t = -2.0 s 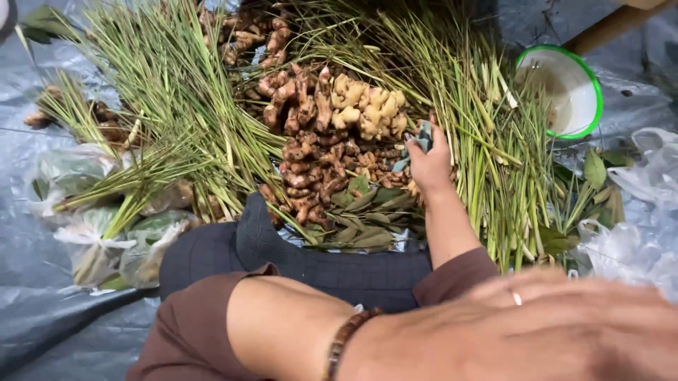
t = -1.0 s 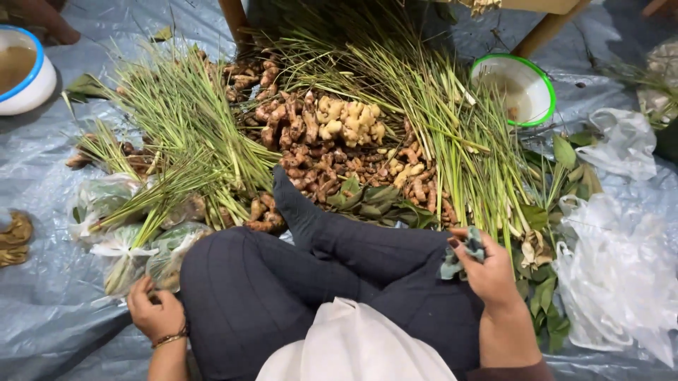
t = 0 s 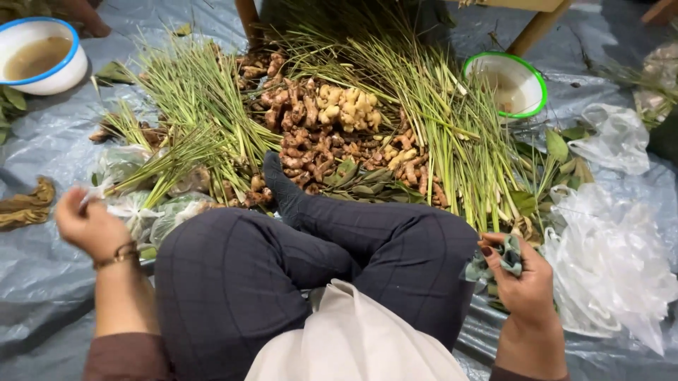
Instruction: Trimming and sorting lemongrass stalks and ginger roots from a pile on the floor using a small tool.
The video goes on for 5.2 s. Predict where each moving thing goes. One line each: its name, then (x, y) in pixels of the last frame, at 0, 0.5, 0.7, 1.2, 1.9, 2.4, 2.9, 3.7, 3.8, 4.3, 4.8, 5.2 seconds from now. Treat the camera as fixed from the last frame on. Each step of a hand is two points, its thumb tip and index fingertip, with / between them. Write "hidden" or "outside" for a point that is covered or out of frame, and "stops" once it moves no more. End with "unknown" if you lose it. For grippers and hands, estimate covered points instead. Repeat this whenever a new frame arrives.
grey-green cloth rag: (498, 259) (474, 241) (436, 226) (365, 153) (350, 156) (379, 137) (359, 159) (325, 179) (339, 155) (339, 161) (357, 146) (340, 159)
reddish-brown galangal root: hidden hidden hidden hidden (331, 165) (325, 154) (338, 176) (306, 167) (305, 165) (321, 158) (336, 170) (325, 170)
left hand: (89, 206)/(75, 187) (293, 83)/(298, 26) (310, 109)/(303, 83) (295, 162)/(285, 158) (338, 178)/(331, 169) (321, 159)/(319, 158) (343, 193)/(346, 179) (286, 158)/(305, 164) (287, 143)/(310, 152) (320, 146)/(338, 167) (321, 161)/(320, 170) (315, 167)/(315, 175)
right hand: (486, 255)/(488, 238) (465, 240)/(461, 225) (418, 223)/(416, 211) (360, 158)/(360, 133) (342, 148)/(333, 149) (374, 123)/(369, 118) (348, 149)/(355, 166) (331, 171)/(320, 160) (355, 145)/(347, 133) (340, 161)/(336, 159) (358, 131)/(349, 141) (331, 157)/(335, 148)

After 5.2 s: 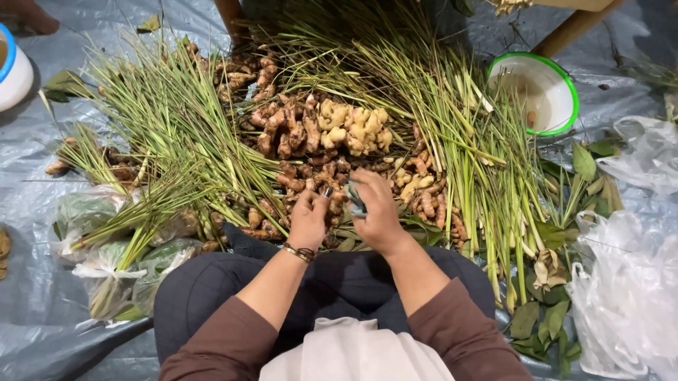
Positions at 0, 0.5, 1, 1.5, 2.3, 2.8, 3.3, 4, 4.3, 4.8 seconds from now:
grey-green cloth rag: (355, 197) (410, 186) (476, 178) (528, 180) (503, 177) (472, 178) (438, 175) (426, 177) stops
reddish-brown galangal root: (335, 203) (359, 211) (270, 133) (282, 97) (293, 102) stops
left hand: (323, 196)/(323, 206) (343, 208)/(338, 215) (277, 152)/(270, 155) (290, 121)/(283, 112) (243, 139)/(243, 135) (255, 183)/(245, 186) (263, 186)/(257, 188) (234, 178)/(221, 183) (250, 167)/(249, 169) (255, 176)/(252, 183)
right hand: (345, 196)/(348, 183) (442, 153)/(432, 173) (511, 153)/(496, 164) (565, 163)/(545, 172) (534, 157)/(517, 168) (489, 154)/(477, 166) (428, 166)/(429, 181) (414, 171)/(420, 183) (409, 175)/(411, 182) (410, 179)/(412, 181)

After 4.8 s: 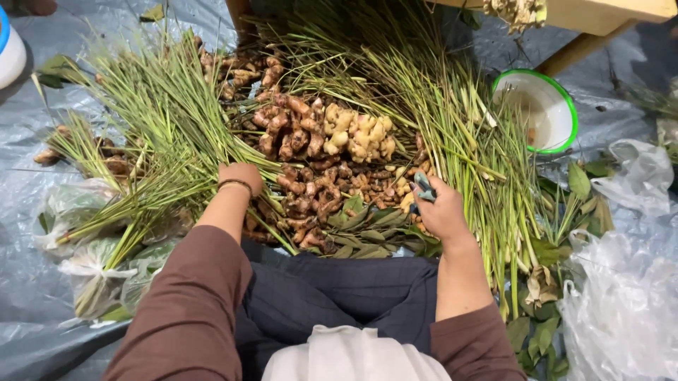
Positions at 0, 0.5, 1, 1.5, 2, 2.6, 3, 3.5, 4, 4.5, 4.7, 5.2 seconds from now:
grey-green cloth rag: (423, 188) (414, 187) (410, 192) (418, 182) (405, 209) (360, 217) (373, 216) (424, 193) (400, 190) (420, 187) (347, 215) (373, 212)
large knobby reddish galangal root: (271, 74) (271, 74) (264, 78) (263, 40) (385, 246) (336, 192) (345, 203) (348, 208) (362, 217) (358, 194) (344, 187) (357, 190)
left hand: (253, 177)/(249, 183) (256, 87)/(245, 82) (255, 94)/(254, 97) (256, 72)/(258, 78) (374, 246)/(377, 242) (341, 206)/(340, 199) (333, 195)/(342, 212) (315, 188)/(318, 201) (354, 221)/(361, 239) (350, 221)/(354, 214) (335, 212)/(343, 203) (347, 218)/(356, 217)
right hand: (411, 190)/(413, 192) (402, 191)/(404, 188) (397, 195)/(400, 192) (409, 186)/(409, 182) (392, 200)/(397, 208) (353, 233)/(363, 191) (366, 218)/(365, 207) (433, 173)/(421, 189) (393, 184)/(393, 195) (414, 190)/(421, 161) (350, 231)/(345, 196) (348, 218)/(356, 226)

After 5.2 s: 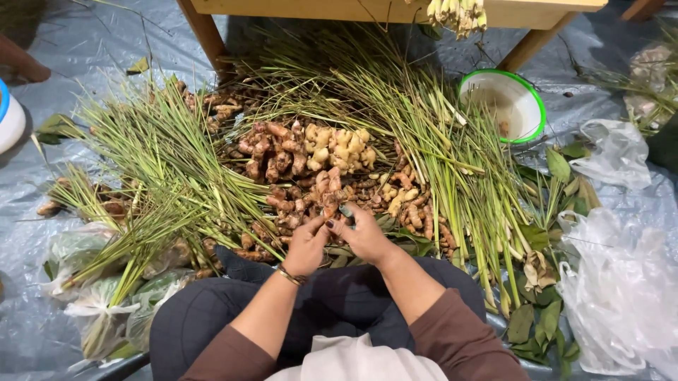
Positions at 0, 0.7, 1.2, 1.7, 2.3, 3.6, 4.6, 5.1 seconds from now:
grey-green cloth rag: (346, 213) (332, 237) (312, 242) (367, 209) (348, 247) outside (396, 177) (426, 176)
large knobby reddish galangal root: (328, 195) (321, 231) (304, 218) (315, 222) (316, 230) outside hidden hidden
left hand: (326, 224)/(336, 223) (309, 210)/(314, 210) (291, 201)/(291, 209) (292, 206)/(284, 211) (298, 213)/(300, 223) (317, 227)/(324, 221) (223, 316)/(307, 307) (427, 328)/(449, 306)
right hand: (323, 221)/(333, 228) (319, 237)/(333, 250) (315, 243)/(302, 213) (372, 204)/(361, 199) (340, 247)/(334, 231) outside (390, 169)/(394, 161) (424, 173)/(430, 171)

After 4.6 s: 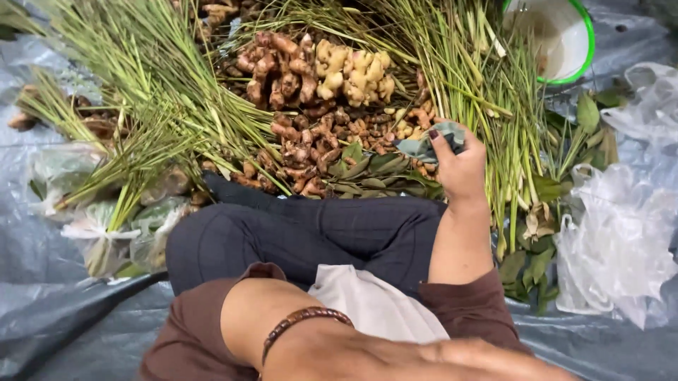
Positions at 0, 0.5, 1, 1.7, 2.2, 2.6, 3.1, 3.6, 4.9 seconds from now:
grey-green cloth rag: (434, 141) (461, 137) (438, 150) (416, 136) (391, 145) (344, 163) (343, 169) (389, 132) (351, 169)
pale yellow ginger root: (414, 144) (414, 144) (414, 144) (404, 151) (344, 172) (333, 166) (341, 174) (349, 181) (296, 147)
left hand: outside outside/(567, 372) (643, 340)/outside (343, 199)/(348, 189) (340, 169)/(342, 160) (344, 174)/(346, 166) (341, 176)/(344, 171) (347, 182)/(352, 166) (287, 149)/(287, 138)
right hand: (430, 131)/(435, 122) (459, 134)/(465, 131) (439, 141)/(449, 143) (408, 144)/(417, 139) (391, 145)/(390, 123) (347, 166)/(342, 147) (333, 170)/(334, 153) (388, 122)/(383, 116) (363, 167)/(354, 157)

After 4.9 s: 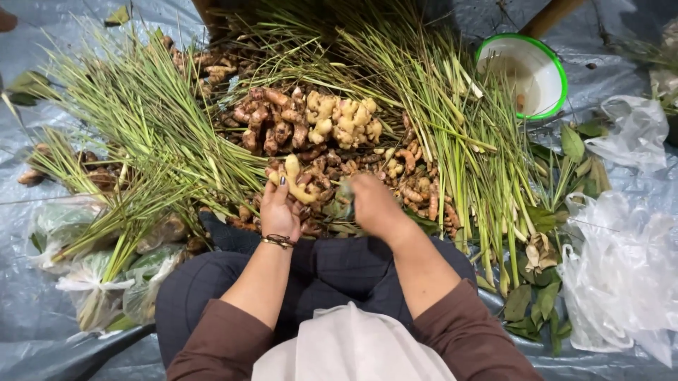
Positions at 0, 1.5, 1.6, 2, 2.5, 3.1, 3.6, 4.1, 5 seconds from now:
grey-green cloth rag: (343, 197) (309, 208) (313, 220) (324, 179) (332, 195) (344, 191) (330, 203) (352, 189) (335, 190)
pale yellow ginger root: (293, 180) (295, 186) (298, 188) (316, 222) (308, 197) (342, 222) (335, 238) (335, 219) (306, 193)
left hand: (283, 180)/(283, 171) (274, 174)/(304, 166) (281, 176)/(302, 163) (297, 192)/(316, 187) (288, 176)/(305, 164) (337, 207)/(349, 216) (336, 216)/(352, 232) (324, 201)/(339, 212) (277, 173)/(311, 171)
right hand: (355, 195)/(346, 185) (318, 229)/(302, 226) (324, 230)/(310, 227) (329, 211)/(313, 191) (340, 204)/(331, 182) (347, 175)/(341, 175) (333, 187)/(325, 191) (362, 166)/(353, 168) (334, 194)/(333, 173)

